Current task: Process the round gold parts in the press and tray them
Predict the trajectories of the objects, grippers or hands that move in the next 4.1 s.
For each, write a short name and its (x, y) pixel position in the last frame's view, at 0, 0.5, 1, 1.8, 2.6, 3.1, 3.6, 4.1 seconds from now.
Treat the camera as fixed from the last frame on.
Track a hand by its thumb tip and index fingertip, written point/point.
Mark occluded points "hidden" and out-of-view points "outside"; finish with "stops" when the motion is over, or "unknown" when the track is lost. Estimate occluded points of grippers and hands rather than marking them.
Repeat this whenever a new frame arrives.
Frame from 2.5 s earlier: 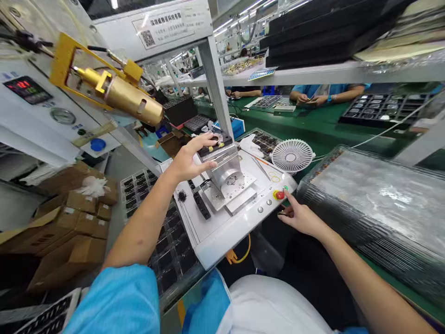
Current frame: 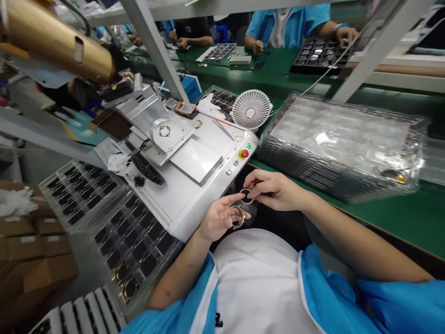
round gold watch case: (236, 217) (226, 223) (223, 222) (224, 222) (235, 225) (224, 211) (228, 215) (229, 217)
round black watch display: (247, 195) (220, 196) (211, 200) (204, 196) (233, 195) (230, 204) (227, 215) (230, 217)
left hand: (233, 224)/(244, 196) (223, 234)/(222, 193) (222, 229)/(223, 197) (237, 234)/(211, 197) (244, 232)/(241, 207) (226, 220)/(220, 201) (233, 228)/(223, 206) (232, 229)/(223, 207)
right hand: (251, 198)/(248, 204) (230, 193)/(227, 195) (228, 199)/(229, 204) (218, 189)/(225, 189) (231, 201)/(235, 196) (230, 206)/(237, 204) (226, 219)/(235, 206) (228, 219)/(234, 207)

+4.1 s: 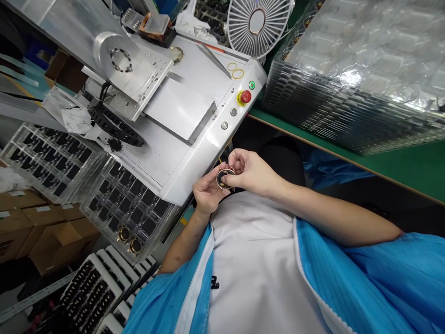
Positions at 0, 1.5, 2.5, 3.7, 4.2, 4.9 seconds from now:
round gold watch case: (225, 179) (210, 178) (212, 173) hidden hidden hidden
round gold watch case: (124, 233) (124, 233) (124, 233) (124, 233) (125, 239) (82, 212)
round black watch display: (225, 179) (210, 176) (212, 173) hidden hidden hidden
left hand: (229, 192)/(217, 169) (217, 187)/(196, 163) (226, 180)/(195, 158) (199, 214)/(196, 199) (135, 238)/(131, 232) (93, 194)/(81, 184)
right hand: (223, 181)/(231, 167) (209, 99)/(217, 104) (211, 176)/(226, 171) unknown

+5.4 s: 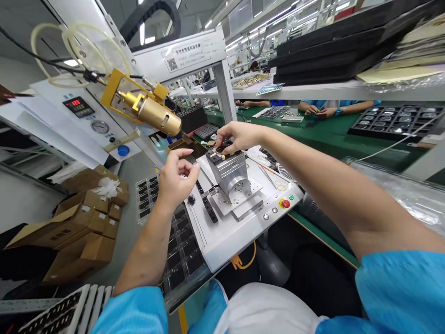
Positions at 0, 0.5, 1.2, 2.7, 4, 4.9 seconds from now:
round gold watch case: (220, 147) (283, 158) (305, 233) (294, 219) (285, 248) (286, 266)
round gold watch case: (199, 188) (225, 146) (228, 149) hidden (220, 136) hidden
round black watch display: hidden hidden hidden hidden outside (396, 250)
left hand: (199, 166)/(192, 153) (230, 134)/(230, 141) (224, 151)/(224, 155) (234, 177)/(231, 152) (284, 251)/(281, 238) (287, 271)/(290, 254)
right hand: (224, 155)/(219, 148) (288, 165)/(287, 155) (307, 232)/(303, 228) (288, 221)/(287, 199) (289, 263)/(292, 237) (405, 258)/(396, 261)

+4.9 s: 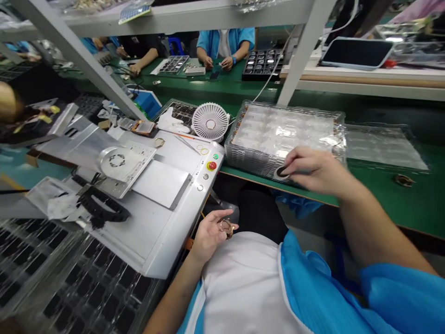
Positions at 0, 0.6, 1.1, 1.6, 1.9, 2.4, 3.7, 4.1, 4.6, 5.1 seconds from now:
round gold watch case: (226, 228) (213, 242) (200, 237) (196, 249) (216, 238) (219, 239) (204, 234) (205, 234) stops
round black watch display: (282, 172) (202, 211) (191, 218) (177, 225) (190, 214) (199, 212) (199, 236) (201, 236) (203, 236) (205, 236)
left hand: (227, 234)/(227, 214) (215, 259)/(208, 209) (198, 246)/(199, 212) (198, 262)/(189, 217) (227, 247)/(207, 213) (230, 254)/(212, 220) (214, 246)/(198, 224) (214, 247)/(197, 226) (214, 245)/(196, 225) (217, 245)/(202, 228)
right hand: (287, 172)/(284, 176) (210, 205)/(204, 204) (194, 192)/(204, 190) (185, 179)/(198, 170) (196, 211)/(199, 208) (202, 211)/(208, 208) (202, 239)/(212, 223) (204, 237)/(210, 224) (201, 238)/(209, 222) (198, 242)/(215, 232)

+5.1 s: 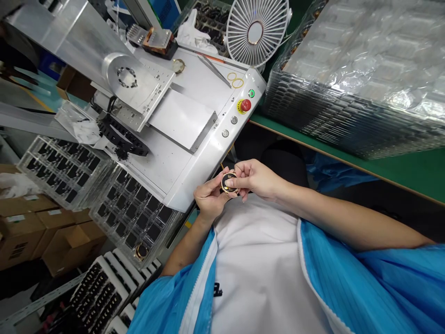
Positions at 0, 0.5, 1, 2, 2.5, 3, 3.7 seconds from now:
round gold watch case: (229, 183) (209, 177) (209, 181) (214, 183) outside hidden hidden
round black watch display: (229, 183) (208, 176) (209, 181) (214, 183) outside hidden hidden
clear plastic tray with white liner: (375, 54) (375, 54) (375, 54) (375, 54) (375, 54) (375, 54) (402, 41)
left hand: (236, 195)/(222, 176) (213, 186)/(201, 170) (220, 189)/(194, 167) (229, 191)/(201, 171) (257, 191)/(255, 186) (254, 187)/(251, 183) (252, 187)/(249, 182)
right hand: (219, 187)/(238, 182) (201, 154)/(217, 149) (207, 109)/(220, 113) (211, 191)/(223, 180) outside outside outside

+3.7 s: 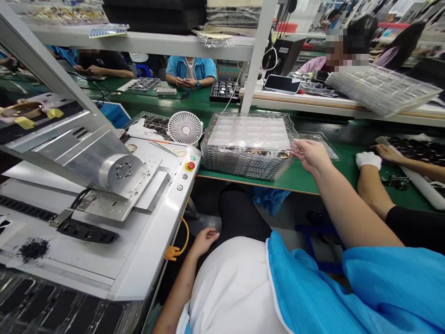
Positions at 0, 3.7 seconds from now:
clear plastic tray with white liner: (250, 134) (364, 153)
left hand: (221, 235)/(217, 232) (302, 179)/(304, 172)
right hand: (291, 142)/(294, 143) (433, 169)/(433, 164)

